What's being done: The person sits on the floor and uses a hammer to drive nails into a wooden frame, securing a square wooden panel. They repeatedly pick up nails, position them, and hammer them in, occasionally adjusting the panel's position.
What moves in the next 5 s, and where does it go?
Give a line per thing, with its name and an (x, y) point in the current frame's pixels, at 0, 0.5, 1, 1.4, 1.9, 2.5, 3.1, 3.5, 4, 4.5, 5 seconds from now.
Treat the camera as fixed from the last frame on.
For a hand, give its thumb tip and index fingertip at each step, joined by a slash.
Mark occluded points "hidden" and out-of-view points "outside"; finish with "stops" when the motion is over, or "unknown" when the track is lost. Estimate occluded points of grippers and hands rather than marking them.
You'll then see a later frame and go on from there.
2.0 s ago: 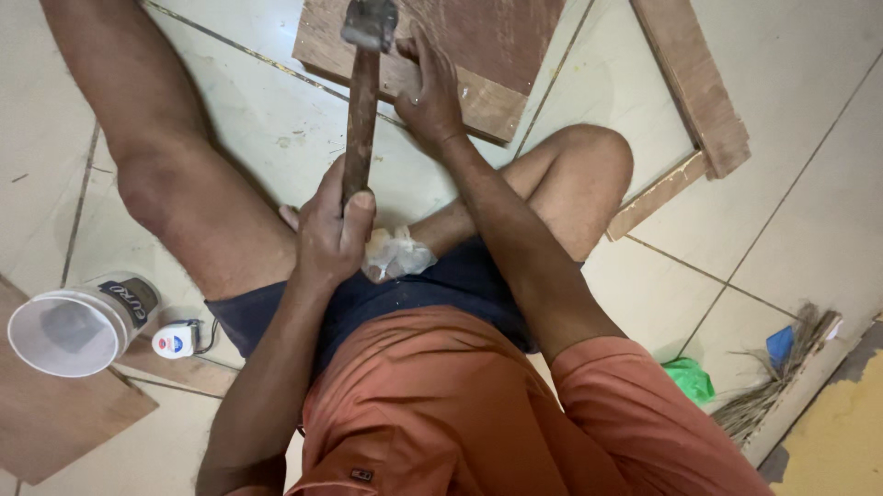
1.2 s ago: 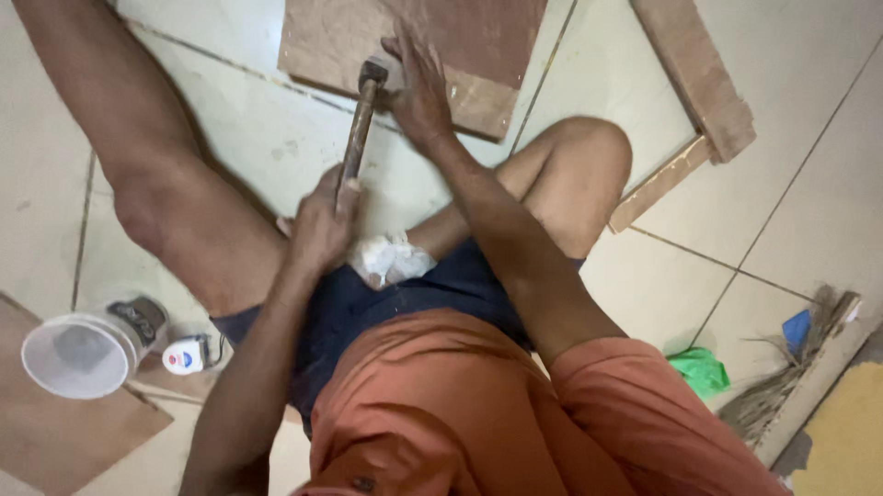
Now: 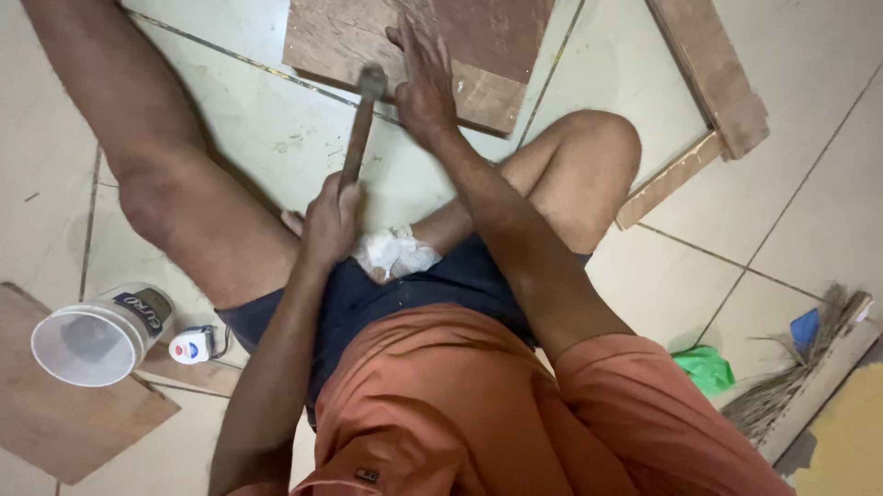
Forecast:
wooden-handled hammer: (359, 138) (357, 128) (325, 199) (277, 255) (296, 226) (296, 232) (293, 238) (298, 235) (318, 119) (320, 121) (311, 110)
small metal nail: hidden hidden hidden hidden hidden (348, 167) (331, 70) (336, 68) (334, 63) (336, 66) hidden
left hand: (350, 182)/(350, 176) (352, 181)/(349, 168) (332, 255)/(337, 257) (315, 301)/(299, 285) (325, 283)/(307, 258) (327, 285)/(307, 257) (328, 288)/(307, 267) (330, 283)/(308, 261) (328, 181)/(319, 161) (325, 177)/(319, 159) (314, 173)/(315, 156)
right hand: (415, 85)/(405, 9) (415, 85)/(403, 8) (395, 103)/(381, 54) (348, 170)/(341, 153) (337, 153)/(332, 144) (360, 173)/(356, 173) (329, 65)/(323, 55) (336, 68)/(330, 53) (329, 69)/(332, 31) (327, 72)/(330, 24) (366, 66)/outside

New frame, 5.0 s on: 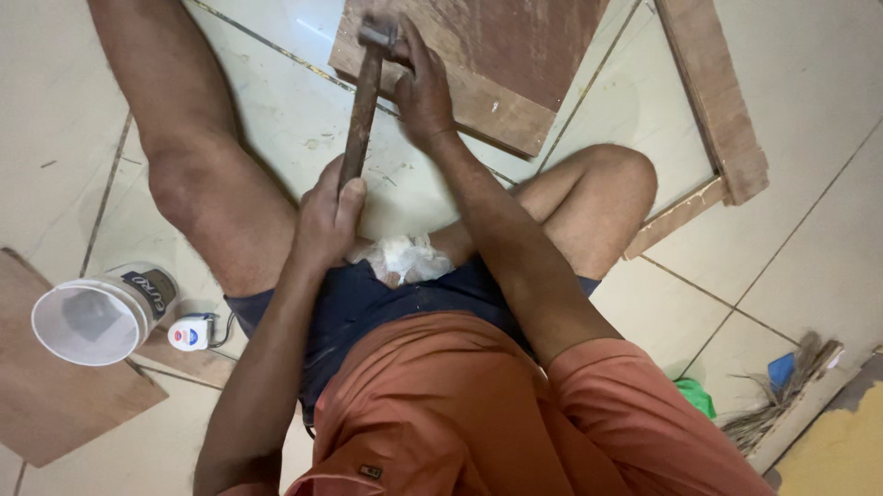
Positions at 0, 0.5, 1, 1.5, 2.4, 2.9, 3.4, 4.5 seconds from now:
wooden-handled hammer: (362, 113) (356, 127) (359, 124) (359, 132) (285, 236) (304, 223) (304, 218) (362, 214)
small metal nail: hidden hidden hidden hidden hidden hidden (398, 153) (493, 135)
left hand: (357, 173)/(356, 157) (354, 172)/(355, 171) (354, 179)/(349, 166) (356, 198)/(352, 177) (313, 284)/(304, 275) (334, 277)/(315, 264) (333, 275)/(317, 266) (374, 271)/(366, 256)
right hand: (409, 76)/(404, 10) (409, 74)/(397, 13) (409, 76)/(398, 9) (414, 85)/(399, 12) (378, 166)/(371, 161) (348, 145)/(339, 136) (399, 157)/(391, 150) (489, 137)/(496, 125)

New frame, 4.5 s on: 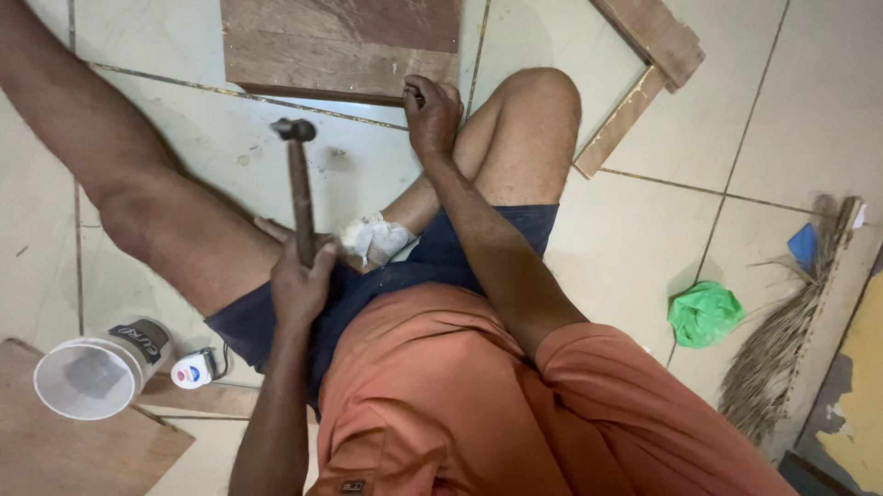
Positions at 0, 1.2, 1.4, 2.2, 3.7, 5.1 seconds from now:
wooden-handled hammer: (301, 196) (383, 128) (375, 121) (376, 136) (335, 189) (341, 203)
left hand: (329, 246)/(320, 236) (379, 179)/(376, 178) (370, 177)/(372, 171) (374, 167)/(366, 164) (340, 233)/(339, 236) (358, 248)/(342, 243)
right hand: (406, 92)/(407, 78) (406, 94)/(410, 59) (408, 104)/(430, 57) (424, 105)/(440, 55) (367, 156)/(358, 136) (417, 145)/(422, 93)

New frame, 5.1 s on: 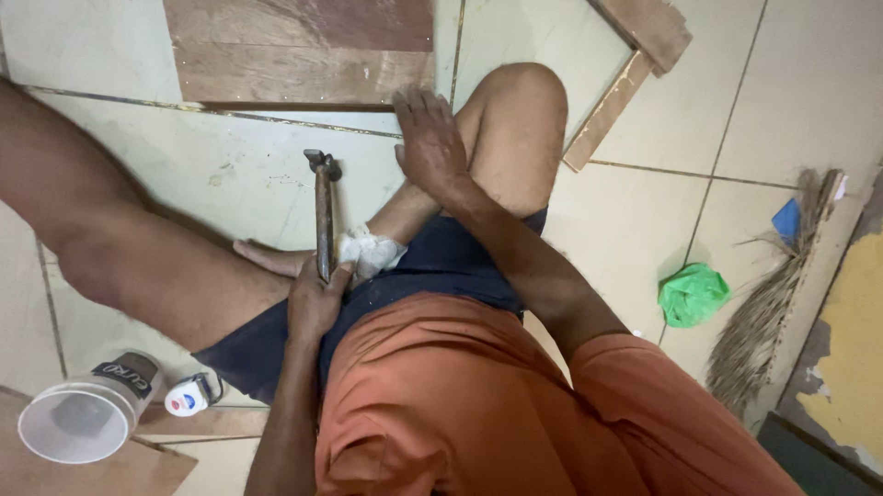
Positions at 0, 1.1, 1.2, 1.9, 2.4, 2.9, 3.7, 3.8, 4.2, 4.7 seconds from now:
wooden-handled hammer: (324, 216) (334, 225) (318, 237) (232, 274) (237, 268) (269, 259) (371, 164) (377, 154) (393, 142) (380, 137)
small metal nail: hidden hidden hidden hidden (333, 166) (420, 82) (406, 94) (406, 93) (407, 91) hidden
left hand: (346, 262)/(329, 257) (350, 273)/(337, 267) (340, 289)/(328, 280) (286, 312)/(274, 311) (289, 309)/(275, 310) (310, 305)/(291, 297) (388, 223)/(367, 213) (390, 214)/(372, 204) (394, 193)/(382, 191) (384, 194)/(374, 184)
right hand: (400, 148)/(401, 94) (392, 145)/(381, 110) (369, 152)/(357, 133) (270, 179)/(269, 178) (341, 173)/(332, 165) (419, 83)/(418, 68) (406, 95)/(408, 80) (408, 96)/(412, 74) (411, 99)/(415, 69) (415, 94)/(425, 60)

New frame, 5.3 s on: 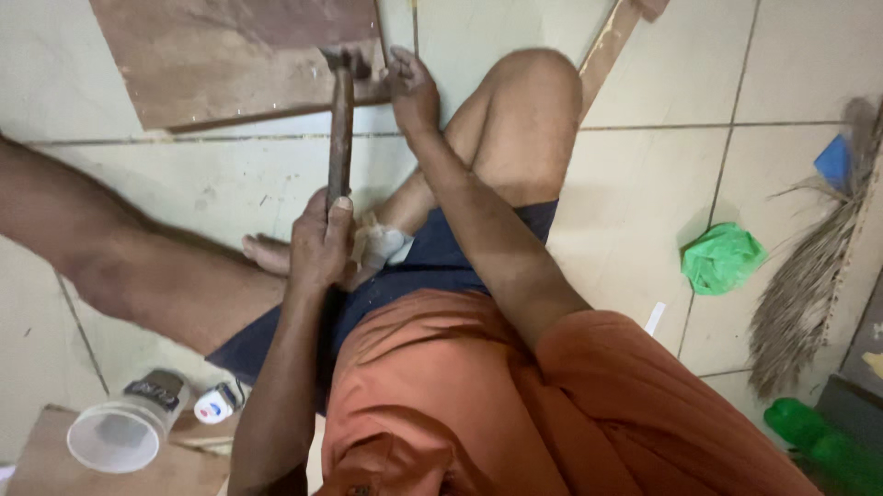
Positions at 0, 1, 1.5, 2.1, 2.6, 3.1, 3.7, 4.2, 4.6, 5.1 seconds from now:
wooden-handled hammer: (339, 135) (335, 168) (346, 137) (319, 209) (243, 267) (197, 280) (212, 265) (213, 262) (213, 257) (167, 191)
small metal nail: hidden hidden hidden hidden hidden hidden (247, 171) (174, 91) (177, 95) (177, 99)
left hand: (342, 203)/(344, 196) (344, 209)/(334, 186) (348, 194)/(336, 189) (324, 259)/(325, 255) (288, 306)/(273, 300) (257, 304)/(252, 302) (270, 294)/(256, 288) (269, 292)/(255, 287) (269, 290)/(255, 285) (216, 238)/(219, 229)
right hand: (383, 62)/(389, 36) (376, 58)/(385, 34) (384, 53)/(386, 32) (380, 59)/(392, 20) (310, 120)/(289, 95) (263, 193)/(264, 192) (254, 164)/(248, 169) (178, 87)/(164, 77) (183, 97)/(168, 86) (184, 100)/(157, 74)

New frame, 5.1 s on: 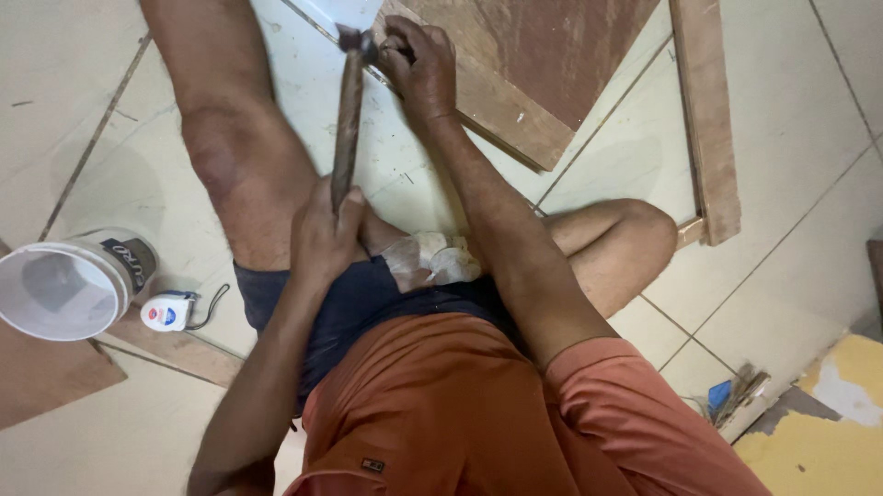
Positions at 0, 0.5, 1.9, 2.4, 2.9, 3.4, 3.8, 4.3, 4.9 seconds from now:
wooden-handled hammer: (346, 127) (375, 98) (420, 123) (410, 110) (416, 106) (371, 51) (451, 22) stops
square wooden panel with frame: (521, 39) (521, 39) (521, 39) (521, 39) (521, 39) (521, 21) (543, 3) (496, 118) (493, 87)
left hand: (355, 195)/(349, 183) (357, 173)/(341, 146) (354, 176)/(342, 147) (357, 168)/(347, 151) (352, 166)/(336, 139) (333, 98)/(318, 79) (401, 43)/outside (286, 147)/(273, 134) (222, 147)/(241, 140)
right hand: (386, 53)/(391, 21) (379, 46)/(392, 8) (417, 53)/outside (419, 57)/outside (417, 61)/outside (513, 112)/(528, 81) (544, 148)/(584, 120) (555, 235)/(602, 187) (480, 226)/(542, 197)

